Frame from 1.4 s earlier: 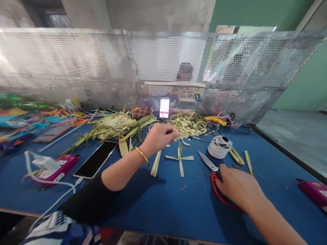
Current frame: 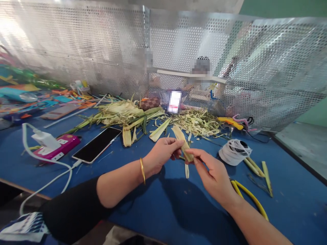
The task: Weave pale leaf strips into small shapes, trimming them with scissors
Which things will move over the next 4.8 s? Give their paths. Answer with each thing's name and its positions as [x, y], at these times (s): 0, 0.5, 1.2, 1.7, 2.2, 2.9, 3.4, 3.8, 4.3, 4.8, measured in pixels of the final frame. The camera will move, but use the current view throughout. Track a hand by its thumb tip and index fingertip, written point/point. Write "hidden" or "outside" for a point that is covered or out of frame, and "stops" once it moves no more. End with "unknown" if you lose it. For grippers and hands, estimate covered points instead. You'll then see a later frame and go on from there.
wide pale leaf strip: [182, 143] [190, 161] [193, 167] [190, 169] [188, 168] [194, 167] [194, 162] [198, 160] [198, 157] [200, 154]
left hand: [185, 141]/[181, 152] [191, 144]/[191, 145] [197, 159]/[191, 158] [196, 159]/[192, 156] [193, 162]/[188, 158] [202, 169]/[191, 169] [195, 172]/[189, 168] [195, 173]/[190, 174] [194, 171]/[190, 174] [194, 169]/[190, 169]
right hand: [194, 160]/[186, 152] [200, 156]/[197, 157] [194, 155]/[198, 159] [193, 155]/[196, 157] [194, 154]/[194, 158] [198, 152]/[194, 151] [202, 148]/[200, 148] [205, 147]/[204, 146] [209, 145]/[205, 143] [212, 144]/[214, 147]

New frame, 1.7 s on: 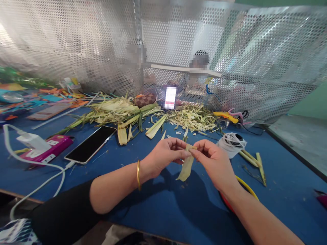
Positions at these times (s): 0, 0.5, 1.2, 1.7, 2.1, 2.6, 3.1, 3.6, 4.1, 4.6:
wide pale leaf strip: [186, 164] [184, 163] [190, 162] [191, 157] [194, 155] [194, 152] [196, 149] [187, 149] [185, 154] [188, 138]
left hand: [192, 154]/[188, 151] [190, 157]/[184, 154] [198, 164]/[187, 165] [192, 167]/[186, 163] [191, 168]/[187, 170] [190, 166]/[187, 169] [191, 164]/[187, 164] [179, 132]/[183, 149] [186, 150]/[184, 154] [190, 143]/[185, 144]
right hand: [189, 150]/[192, 152] [189, 149]/[190, 153] [194, 147]/[190, 146] [198, 143]/[196, 142] [201, 142]/[200, 141] [204, 139]/[201, 137] [208, 139]/[210, 142] [199, 165]/[193, 168] [195, 148]/[201, 139] [203, 141]/[204, 143]

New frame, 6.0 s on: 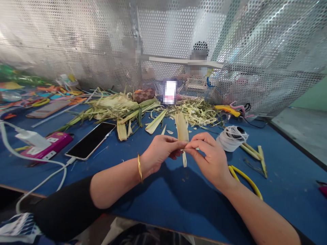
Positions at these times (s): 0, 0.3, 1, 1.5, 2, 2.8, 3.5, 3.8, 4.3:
wide pale leaf strip: [182, 129] [184, 128] [200, 141] [191, 135] [190, 132] [180, 131] [182, 131] [183, 131] [189, 134]
left hand: [189, 143]/[184, 150] [186, 141]/[186, 147] [192, 148]/[188, 146] [188, 142]/[186, 143] [195, 145]/[188, 153] [186, 143]/[183, 145] [189, 143]/[187, 148] [189, 145]/[187, 149] [189, 144]/[189, 151]
right hand: [187, 148]/[186, 150] [188, 145]/[188, 149] [189, 145]/[188, 149] [189, 143]/[196, 138] [189, 144]/[193, 140] [191, 145]/[187, 145] [191, 145]/[188, 147] [191, 145]/[188, 148] [191, 144]/[191, 147]

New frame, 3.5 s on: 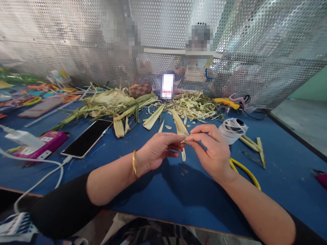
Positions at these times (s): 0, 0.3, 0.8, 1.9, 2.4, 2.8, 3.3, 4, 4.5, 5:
wide pale leaf strip: [180, 125] [180, 125] [187, 128] [182, 129] [187, 128] [194, 129] [192, 127] [191, 127] [185, 127] [181, 124]
left hand: [187, 137]/[185, 143] [187, 140]/[185, 144] [187, 138]/[187, 145] [190, 140]/[184, 139] [193, 145]/[185, 142] [189, 140]/[187, 141] [187, 139]/[183, 144] [194, 142]/[182, 142] [190, 140]/[183, 143] [184, 137]/[181, 138]
right hand: [189, 139]/[186, 141] [189, 140]/[186, 142] [189, 138]/[189, 141] [186, 140]/[186, 143] [189, 139]/[191, 145] [188, 139]/[190, 145] [186, 140]/[189, 146] [187, 140]/[190, 148] [186, 137]/[190, 147] [188, 136]/[188, 141]

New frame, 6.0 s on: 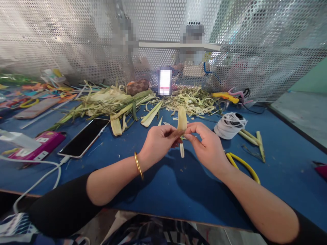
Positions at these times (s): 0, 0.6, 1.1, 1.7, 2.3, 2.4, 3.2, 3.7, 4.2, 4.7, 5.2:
wide pale leaf strip: [182, 120] [188, 123] [184, 120] [181, 122] [184, 121] [184, 121] [181, 121] [179, 122] [184, 123] [183, 122] [180, 125]
right hand: [187, 133]/[186, 137] [187, 133]/[186, 135] [185, 133]/[193, 129] [187, 135]/[181, 137] [187, 134]/[187, 136] [188, 134]/[189, 136] [186, 132]/[191, 129] [187, 134]/[184, 136] [187, 134]/[188, 136] [185, 134]/[189, 134] [185, 135]/[182, 137]

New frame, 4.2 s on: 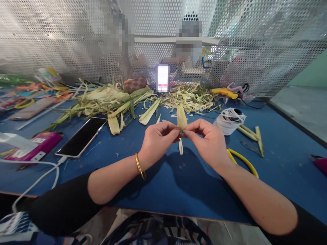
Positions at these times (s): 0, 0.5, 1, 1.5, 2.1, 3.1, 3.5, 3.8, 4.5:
wide pale leaf strip: [182, 120] [180, 119] [177, 122] [180, 120] [181, 121] [181, 121] [184, 122] [182, 124] [184, 126]

